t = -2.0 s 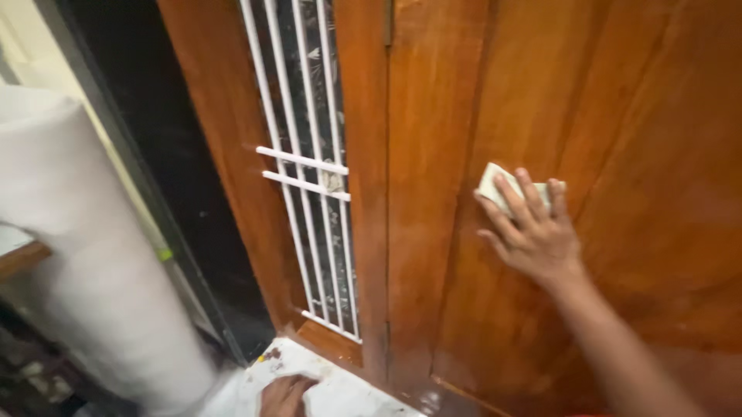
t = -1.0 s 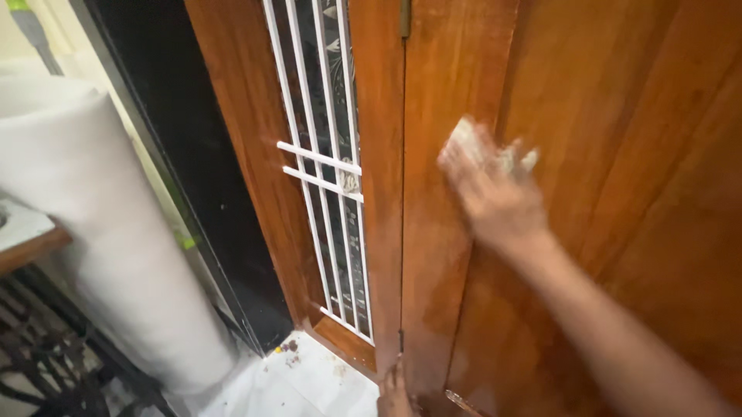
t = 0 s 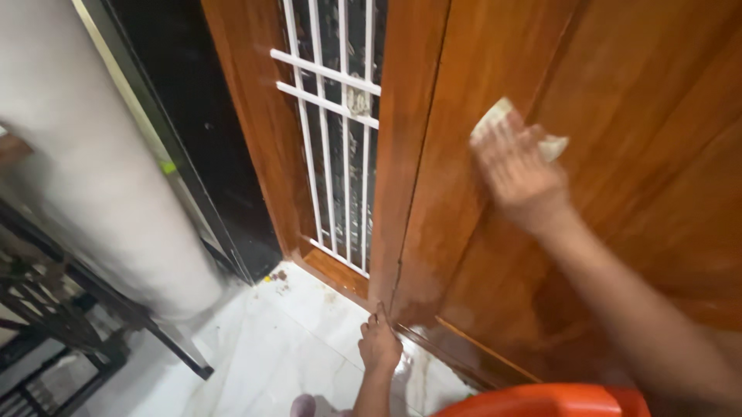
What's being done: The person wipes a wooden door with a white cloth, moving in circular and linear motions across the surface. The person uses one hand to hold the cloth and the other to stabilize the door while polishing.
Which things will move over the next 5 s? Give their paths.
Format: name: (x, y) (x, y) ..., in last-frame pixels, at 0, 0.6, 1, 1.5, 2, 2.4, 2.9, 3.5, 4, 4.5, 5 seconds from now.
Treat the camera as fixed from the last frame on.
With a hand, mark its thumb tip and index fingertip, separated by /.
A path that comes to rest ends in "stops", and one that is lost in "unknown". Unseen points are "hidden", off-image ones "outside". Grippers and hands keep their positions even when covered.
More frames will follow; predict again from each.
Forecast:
white cloth: (510, 130) (474, 255) (474, 284) (416, 154) (394, 200) (407, 108) (386, 196) (420, 225) (391, 209) (434, 131) (531, 146)
left hand: (393, 335)/(379, 302) (396, 342)/(388, 303) (466, 294)/(471, 269) (437, 170)/(422, 159) (396, 208)/(386, 193) (410, 145)/(403, 125) (401, 215)/(387, 207) (430, 227)/(417, 218) (401, 217)/(392, 209) (437, 150)/(433, 134) (525, 174)/(529, 146)
right hand: (498, 163)/(486, 137) (473, 283)/(457, 260) (480, 291)/(480, 279) (502, 220)/(511, 186) (505, 224)/(506, 191) (498, 227)/(495, 197) (492, 228)/(489, 197) (490, 231)/(488, 200) (486, 227)/(491, 193) (491, 231)/(500, 195) (592, 257)/(586, 220)

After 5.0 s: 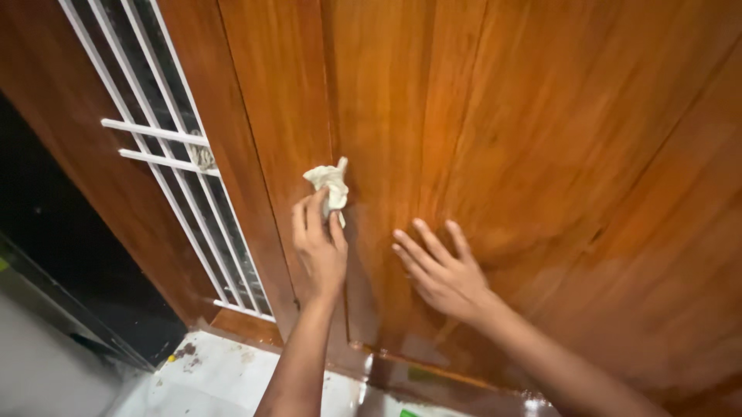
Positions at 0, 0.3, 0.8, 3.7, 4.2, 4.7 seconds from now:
white cloth: (329, 186) (341, 243) (401, 209) (419, 291) (528, 338) (434, 204)
left hand: (332, 212)/(326, 187) (346, 267)/(343, 240) (413, 245)/(400, 225) (422, 306)/(409, 290) (512, 357)/(522, 343) (415, 244)/(430, 217)
right hand: (413, 273)/(399, 243) (448, 278)/(437, 249) (583, 199)/(624, 144) (614, 177)/(678, 118) (602, 172)/(663, 117) (607, 172)/(672, 119)

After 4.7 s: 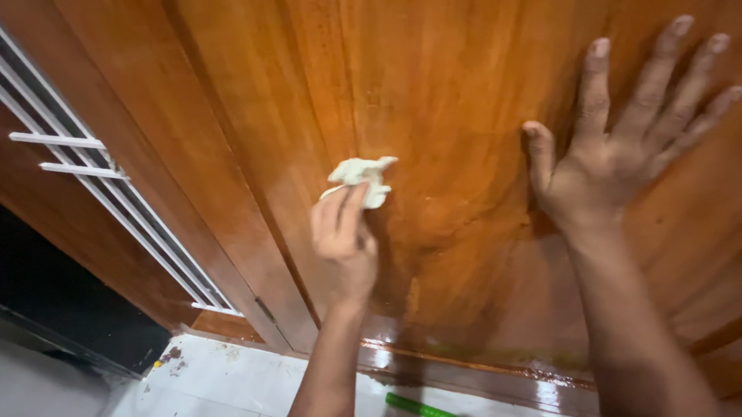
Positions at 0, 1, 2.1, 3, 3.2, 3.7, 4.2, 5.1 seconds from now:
white cloth: (362, 180) (444, 279) (435, 240) (344, 270) (236, 109) (345, 327) (311, 291) (446, 262)
left hand: (349, 225)/(357, 195) (440, 294)/(450, 276) (411, 265)/(429, 250) (339, 288)/(341, 266) (259, 168)/(241, 122) (339, 320)/(334, 313) (314, 293)/(296, 281) (429, 284)/(428, 272)
right hand: (531, 119)/(598, 44) (538, 112)/(602, 34) (535, 116)/(593, 36) (526, 121)/(597, 45) (526, 124)/(597, 46) (519, 134)/(580, 78) (533, 143)/(587, 94) (512, 144)/(568, 86)

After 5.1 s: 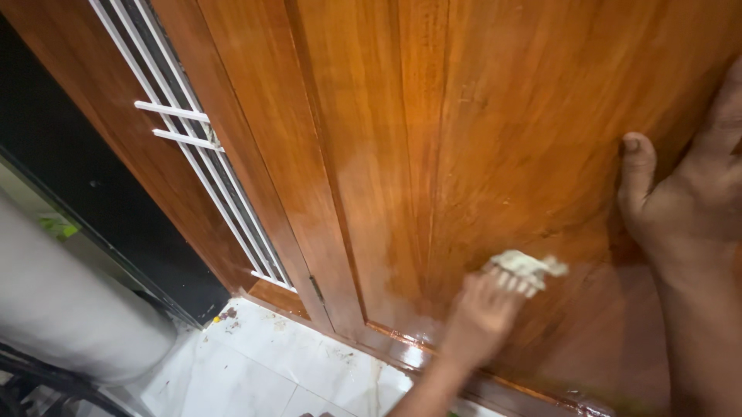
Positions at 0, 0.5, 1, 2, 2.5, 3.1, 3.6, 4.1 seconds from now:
white cloth: (523, 270) (364, 227) (372, 167) (528, 227) (363, 225) (356, 249) (503, 311) (362, 246)
left hand: (500, 289)/(501, 277) (381, 253)/(369, 232) (388, 194)/(383, 175) (518, 253)/(501, 239) (373, 252)/(361, 218) (370, 270)/(352, 245) (499, 333)/(485, 309) (387, 255)/(361, 246)
right hand: (637, 153)/(737, 93) (641, 151)/(740, 91) (654, 157)/outside (654, 157)/outside (654, 141)/outside (645, 139)/outside (595, 165)/(635, 102) (606, 166)/(649, 101)

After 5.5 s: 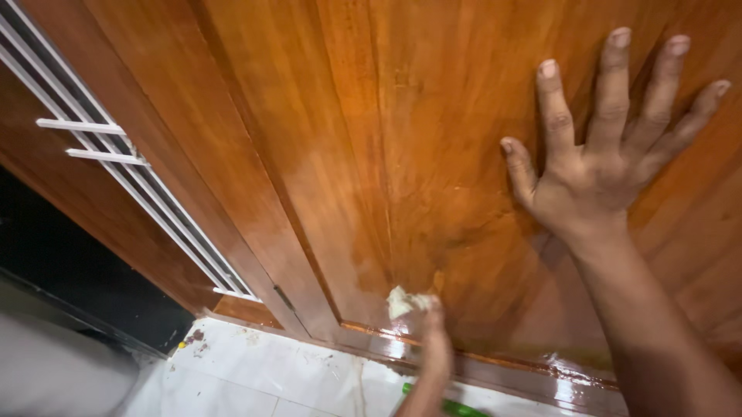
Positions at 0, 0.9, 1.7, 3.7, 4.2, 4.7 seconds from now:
white cloth: (407, 302) (445, 237) (305, 188) (241, 155) (256, 184) (318, 281)
left hand: (431, 301)/(431, 302) (458, 279)/(453, 256) (362, 215)/(330, 190) (300, 185)/(252, 166) (335, 202)/(278, 192) (370, 279)/(330, 271)

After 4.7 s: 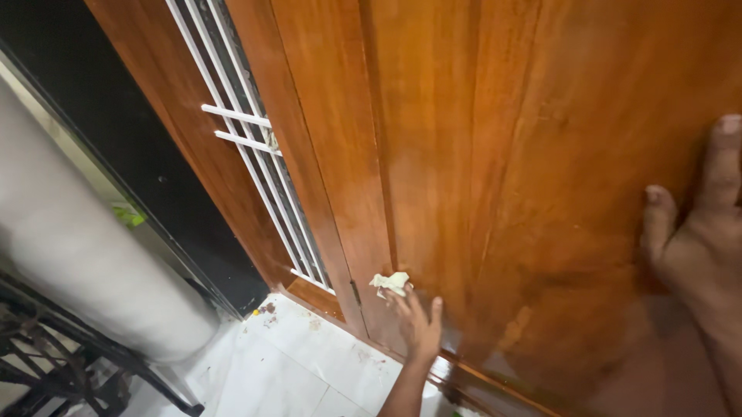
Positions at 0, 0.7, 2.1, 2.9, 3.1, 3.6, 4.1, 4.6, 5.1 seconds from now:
white cloth: (392, 284) (402, 291) (530, 270) (611, 340) (642, 226) (491, 290) (538, 169) (429, 288) (381, 129)
left hand: (441, 295)/(404, 278) (443, 293)/(403, 275) (435, 357)/(439, 319) (446, 368)/(471, 328) (446, 364)/(467, 322) (439, 349)/(456, 315) (427, 339)/(430, 298) (403, 327)/(387, 289) (358, 310)/(331, 298)
right hand: (658, 193)/(726, 134) (662, 208)/(719, 160) (548, 287)/(503, 265) (625, 366)/(580, 339) (641, 249)/(631, 217) (503, 317)/(479, 289) (502, 199)/(515, 160) (449, 302)/(418, 281) (368, 150)/(359, 113)

